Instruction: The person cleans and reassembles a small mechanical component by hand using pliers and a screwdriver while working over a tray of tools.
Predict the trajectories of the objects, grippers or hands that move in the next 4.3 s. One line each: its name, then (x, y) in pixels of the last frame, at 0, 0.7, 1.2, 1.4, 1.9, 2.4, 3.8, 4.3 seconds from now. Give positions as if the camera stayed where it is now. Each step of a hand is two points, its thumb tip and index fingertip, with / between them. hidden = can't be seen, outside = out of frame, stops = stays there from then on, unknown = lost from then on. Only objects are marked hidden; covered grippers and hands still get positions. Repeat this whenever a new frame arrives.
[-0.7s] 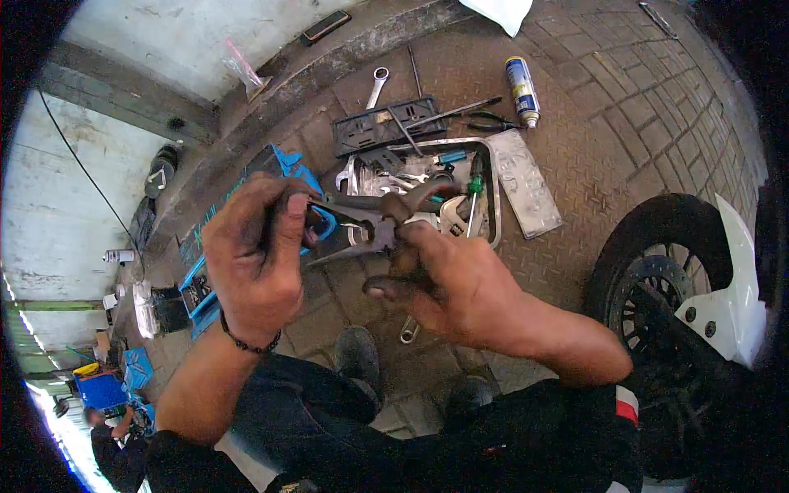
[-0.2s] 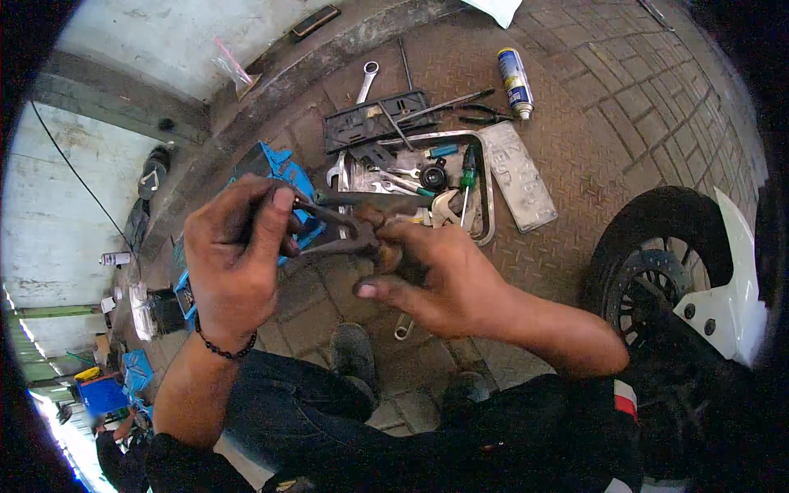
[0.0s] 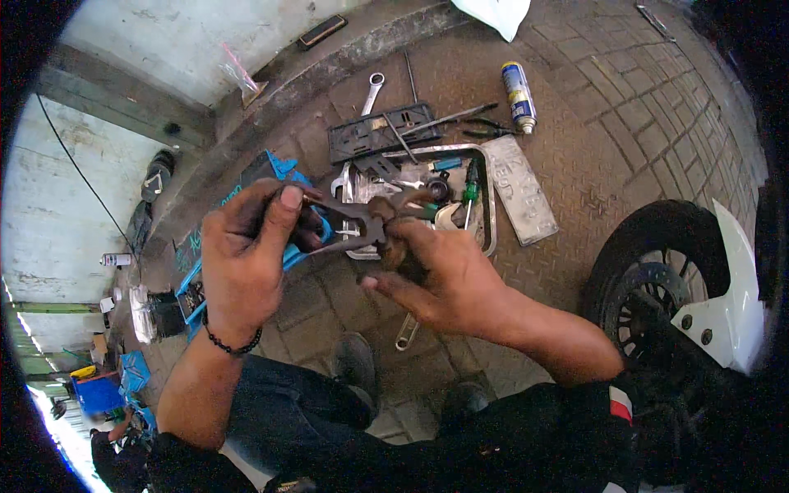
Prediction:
dark long-nose pliers: (374, 229) (370, 239) (377, 243) (383, 239) (382, 232) (382, 252) (416, 194) (415, 174)
small brass component: (307, 197) (297, 222) (307, 234) (311, 236) (313, 219) (308, 221) (311, 224) (313, 227)
left hand: (295, 192)/(306, 203) (289, 212)/(291, 229) (300, 220)/(302, 244) (304, 225)/(308, 249) (304, 215)/(310, 228) (302, 225)/(311, 222) (300, 218)/(314, 234) (301, 219)/(317, 237)
right hand: (374, 287)/(388, 235) (390, 281)/(386, 240) (409, 273)/(394, 240) (410, 256)/(400, 242) (407, 270)/(399, 230) (388, 295)/(378, 246) (432, 226)/(427, 194) (425, 213)/(434, 181)

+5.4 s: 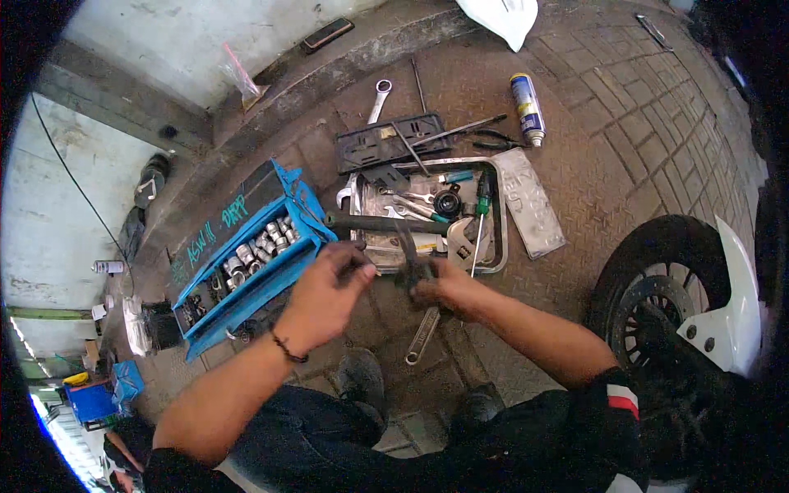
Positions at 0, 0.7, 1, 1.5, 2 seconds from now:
dark long-nose pliers: (413, 269) (396, 270) (396, 277) stops
left hand: (371, 266)/(362, 260) (312, 225)/(315, 227) (313, 230)/(316, 229) (320, 231)/(320, 230) (319, 239)/(317, 235)
right hand: (411, 291)/(407, 273) (401, 311)/(410, 287) (400, 319)/(424, 302) (399, 314)/(425, 297) (395, 312)/(427, 301)

